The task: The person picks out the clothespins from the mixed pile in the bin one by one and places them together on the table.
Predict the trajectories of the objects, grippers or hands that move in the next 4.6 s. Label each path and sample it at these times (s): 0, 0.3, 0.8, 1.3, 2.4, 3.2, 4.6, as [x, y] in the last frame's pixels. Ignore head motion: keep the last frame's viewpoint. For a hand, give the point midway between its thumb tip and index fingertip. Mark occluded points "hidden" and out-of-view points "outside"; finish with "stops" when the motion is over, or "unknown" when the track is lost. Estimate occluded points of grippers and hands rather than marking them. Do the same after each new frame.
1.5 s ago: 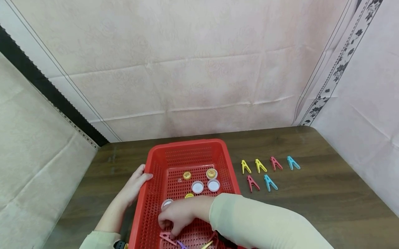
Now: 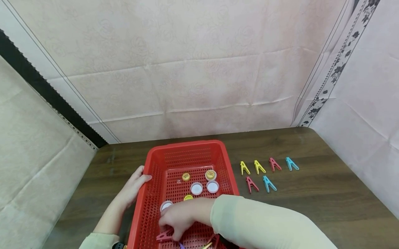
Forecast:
pink clothespin: [165, 237] [163, 231] [163, 217] [170, 203] [203, 183] [232, 176] [279, 176]
right hand: [169, 236] [168, 232] [168, 219] [174, 205] [206, 186] [231, 180] [278, 180]

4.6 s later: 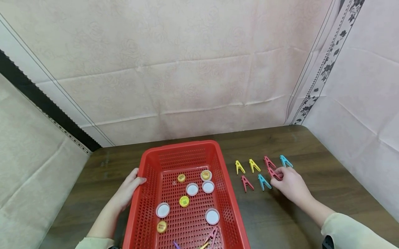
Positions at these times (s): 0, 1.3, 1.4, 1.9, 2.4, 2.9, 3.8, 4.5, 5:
pink clothespin: [274, 174] [281, 179] [281, 179] [280, 179] hidden hidden hidden [278, 179] [278, 179]
right hand: [273, 178] [280, 183] [280, 183] [279, 183] [272, 169] [256, 165] [230, 161] [207, 170] [190, 185]

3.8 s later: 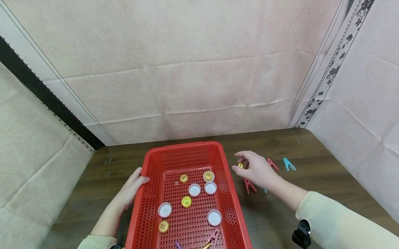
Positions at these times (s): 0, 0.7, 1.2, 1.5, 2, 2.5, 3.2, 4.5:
right hand: [233, 163] [210, 171] [193, 185] [182, 204] [174, 224] [173, 233] [167, 246] outside

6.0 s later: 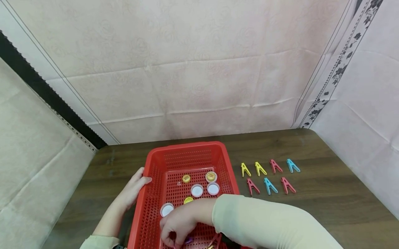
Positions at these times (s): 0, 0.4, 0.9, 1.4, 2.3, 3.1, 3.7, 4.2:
pink clothespin: [176, 246] [174, 246] [171, 244] [176, 242] [173, 240] [179, 218] [196, 203] [211, 197]
right hand: [175, 246] [175, 243] [171, 242] [174, 242] [174, 237] [183, 214] [202, 203] [218, 197]

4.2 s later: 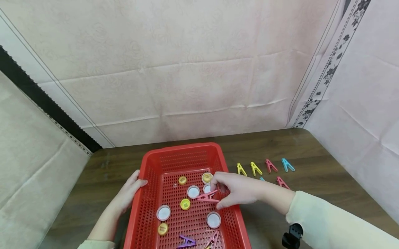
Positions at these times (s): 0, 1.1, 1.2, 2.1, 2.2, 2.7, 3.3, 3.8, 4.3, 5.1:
pink clothespin: [208, 197] [252, 181] [260, 178] [295, 177] [297, 179] [301, 183] [300, 183] stops
right hand: [214, 198] [256, 185] [262, 184] [295, 184] [296, 185] [299, 189] [298, 190] [299, 189] [299, 190] [269, 158]

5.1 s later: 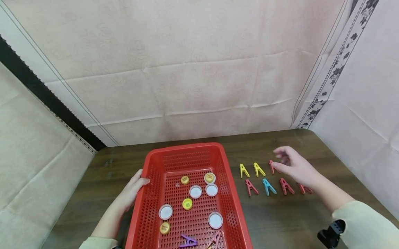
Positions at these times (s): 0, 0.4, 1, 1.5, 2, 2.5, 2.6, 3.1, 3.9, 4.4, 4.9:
right hand: [272, 159] [222, 169] [196, 188] [185, 201] [175, 214] [167, 228] [167, 232] [169, 248] outside outside [183, 247]

